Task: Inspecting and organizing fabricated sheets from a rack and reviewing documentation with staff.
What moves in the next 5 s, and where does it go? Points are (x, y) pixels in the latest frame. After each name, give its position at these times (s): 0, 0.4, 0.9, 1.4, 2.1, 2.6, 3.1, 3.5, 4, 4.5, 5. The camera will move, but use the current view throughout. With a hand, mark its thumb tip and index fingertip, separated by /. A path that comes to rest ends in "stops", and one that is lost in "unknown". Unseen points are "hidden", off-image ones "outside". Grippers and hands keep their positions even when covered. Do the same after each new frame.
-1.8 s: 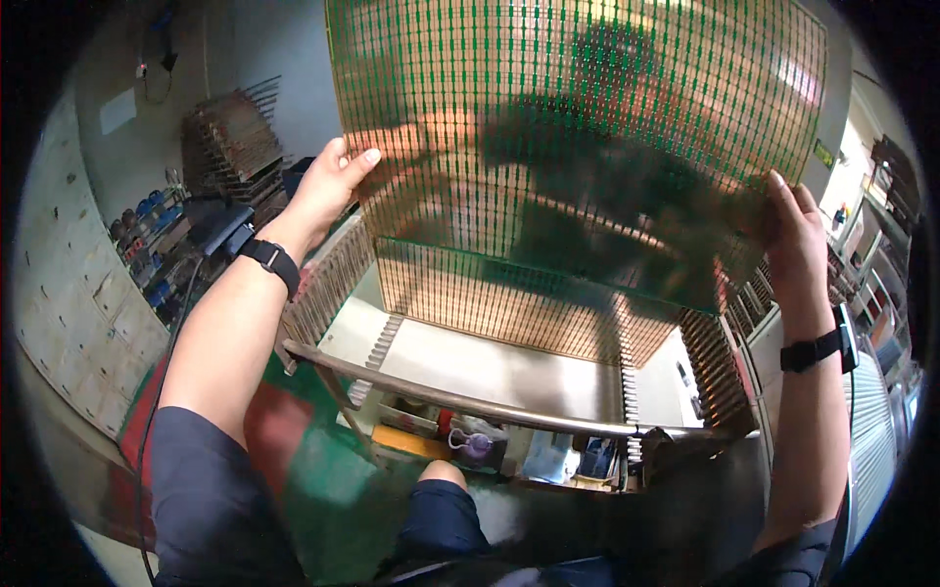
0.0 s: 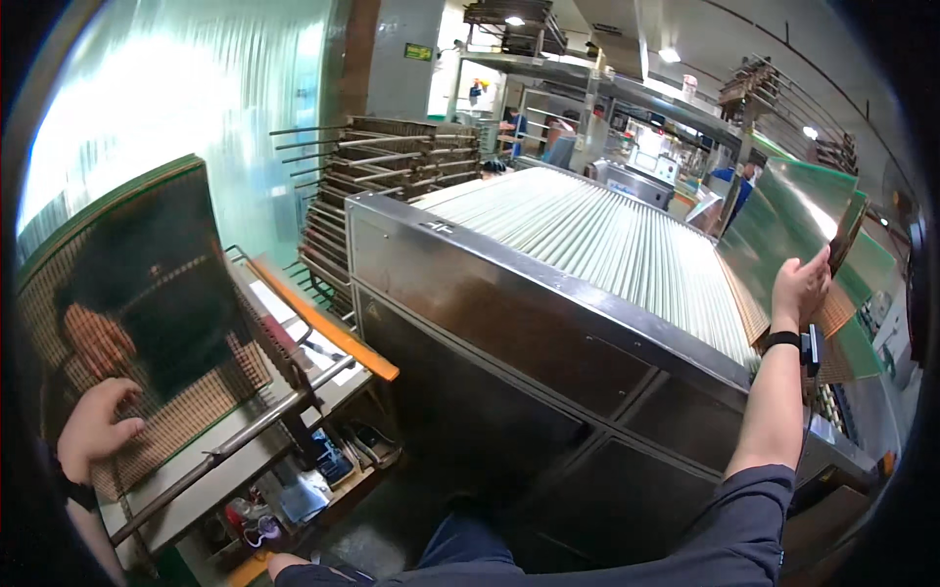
green and copper circuit panel: (778, 242) (765, 224) (616, 200) (187, 233) (104, 260) (116, 274) (112, 282) (106, 269) (119, 277) stops
slotted metal panel rack: (206, 411) (206, 411) (206, 411) (206, 411) (206, 411) (206, 411) (206, 411) (206, 411) (187, 470) (147, 483) (171, 469)
left hand: (133, 430)/(129, 393) (139, 439)/(134, 404) (96, 342)/(86, 306) unknown
right hand: (802, 259)/(829, 245) (789, 245)/(788, 249) unknown

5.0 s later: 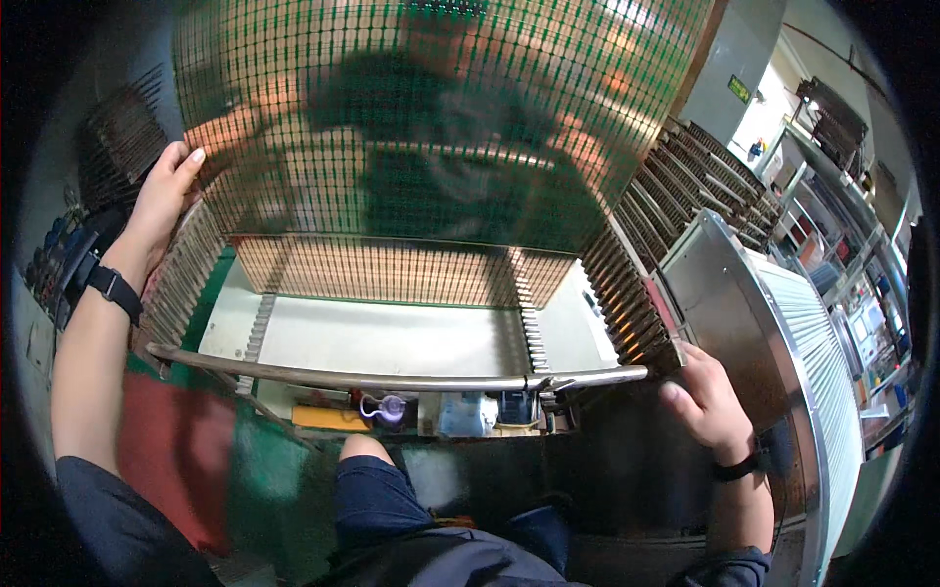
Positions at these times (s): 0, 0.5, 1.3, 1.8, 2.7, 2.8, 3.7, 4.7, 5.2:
green and copper circuit panel: (426, 110) (431, 120) (422, 140) (427, 161) stops
slotted metal panel rack: (404, 330) (417, 336) (406, 334) (408, 329) (415, 328) (421, 325) (392, 261) (417, 272) (420, 245)
left hand: (198, 150)/(201, 157) (197, 149)/(196, 162) (214, 177)/(204, 182) outside (428, 419)/(435, 350) (427, 406)/(432, 347) (517, 324)/(526, 308) (409, 64)/(417, 14) (667, 346)/(701, 322)
right hand: (663, 384)/(654, 360) (656, 363)/(653, 365) (662, 363)/(659, 360) (656, 360)/(658, 367) (637, 396)/(645, 363) (639, 394)/(648, 361) (614, 330)/(620, 329) (617, 336)/(621, 334) unknown

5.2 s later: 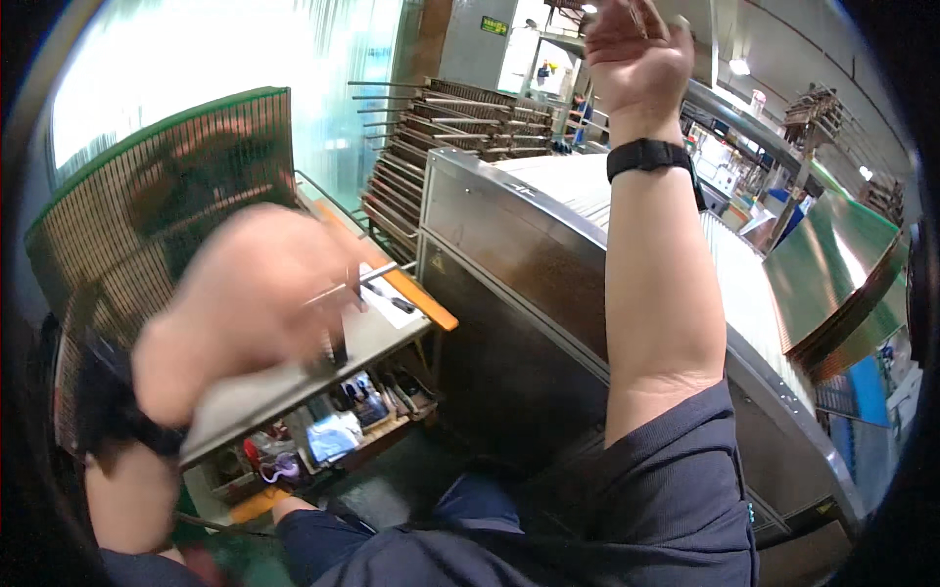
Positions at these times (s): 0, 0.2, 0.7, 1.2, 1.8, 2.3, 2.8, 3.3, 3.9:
left hand: (328, 299)/(350, 261) (517, 455)/(517, 444) (550, 407)/(557, 402) (545, 466)/(552, 444) (508, 347)/(536, 343) (466, 349)/(505, 341) (521, 291)/(551, 293) (550, 395)/(578, 390) (449, 287)/(493, 271)
right hand: (669, 19)/(629, 4) (680, 79)/(643, 50) (584, 90)/(541, 80) (580, 105)/(543, 103) (468, 57)/(438, 52) (535, 82)/(509, 77) (531, 82)/(501, 69) outside (548, 42)/outside

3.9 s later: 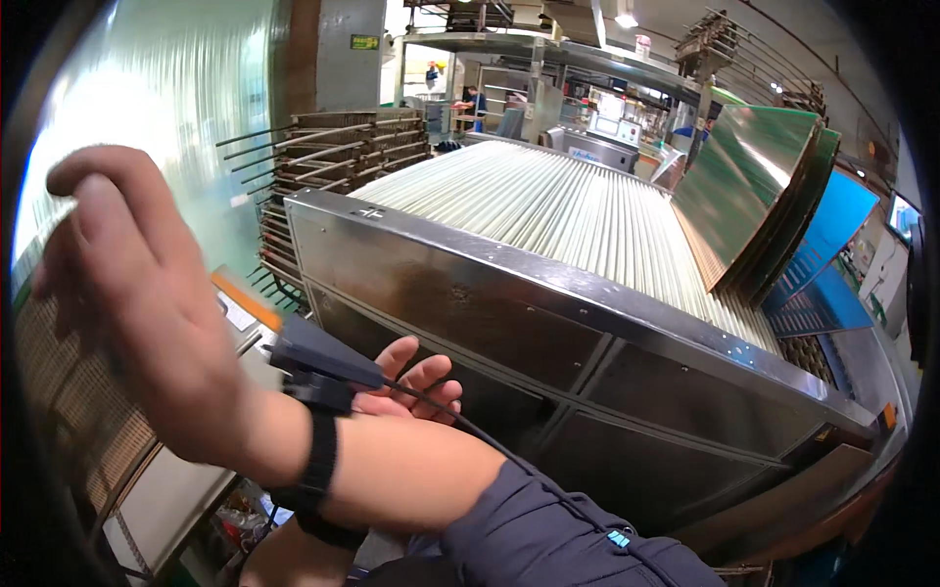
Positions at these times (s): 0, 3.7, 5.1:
green and copper circuit panel: (739, 188) (90, 327) (69, 305)
right hand: (87, 196)/(58, 194) (233, 62)/(222, 49) (109, 141)/(114, 160)

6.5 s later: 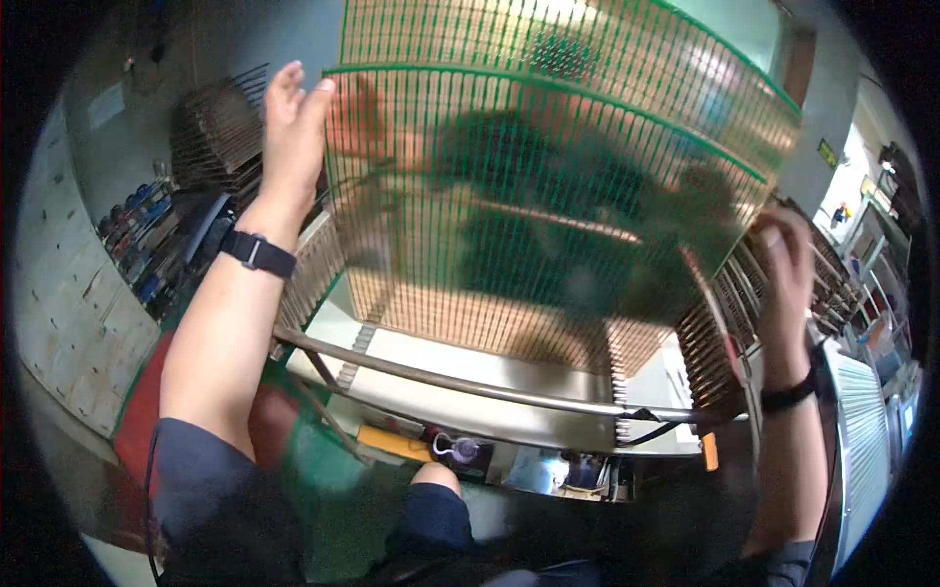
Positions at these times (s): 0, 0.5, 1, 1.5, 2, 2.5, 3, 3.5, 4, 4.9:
green and copper circuit panel: (558, 44) (622, 69) hidden hidden hidden hidden hidden hidden hidden hidden
slotted metal panel rack: (499, 360) (499, 360) (499, 360) (499, 360) (499, 360) (499, 360) (499, 360) (528, 350) (502, 360) (517, 357)
left hand: (333, 76)/(306, 59) outside (473, 81)/(463, 43) (490, 98)/(506, 43) (609, 418)/(605, 399) (619, 415)/(609, 401) (314, 186)/(300, 151) (326, 179)/(326, 167) (328, 174)/(328, 158) (327, 182)/(315, 163)
right hand: (773, 239)/(771, 220) (637, 430)/(637, 411) (618, 421)/(625, 370) (617, 412)/(634, 390) (624, 406)/(643, 357) (638, 407)/(662, 408) (715, 296)/(737, 264) (715, 283)/(713, 272) (730, 290)/(733, 252) (718, 287)/(717, 258)

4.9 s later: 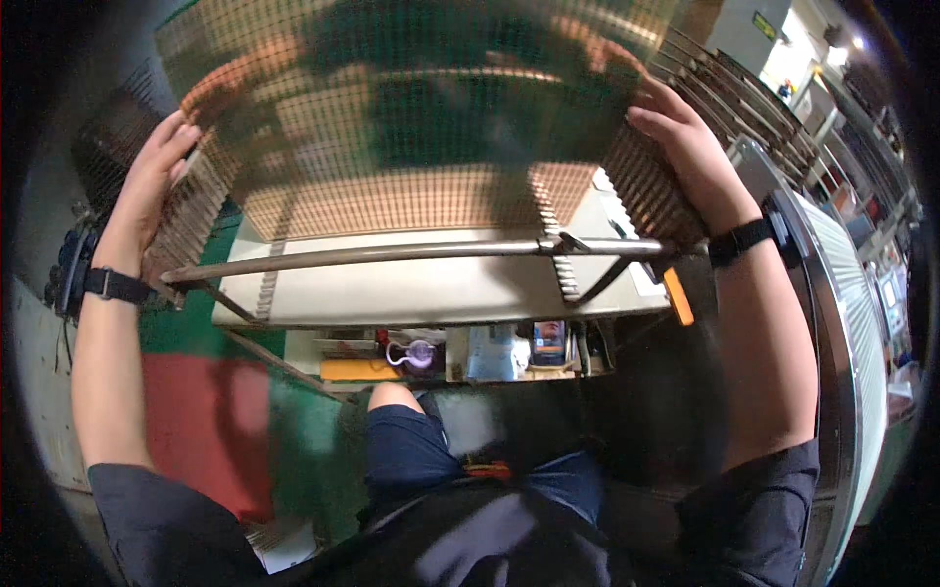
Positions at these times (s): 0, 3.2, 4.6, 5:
slotted metal panel rack: (419, 227) (430, 205) stops
left hand: (189, 123)/(185, 114) (417, 211)/(424, 187) (416, 115)/(421, 74) unknown

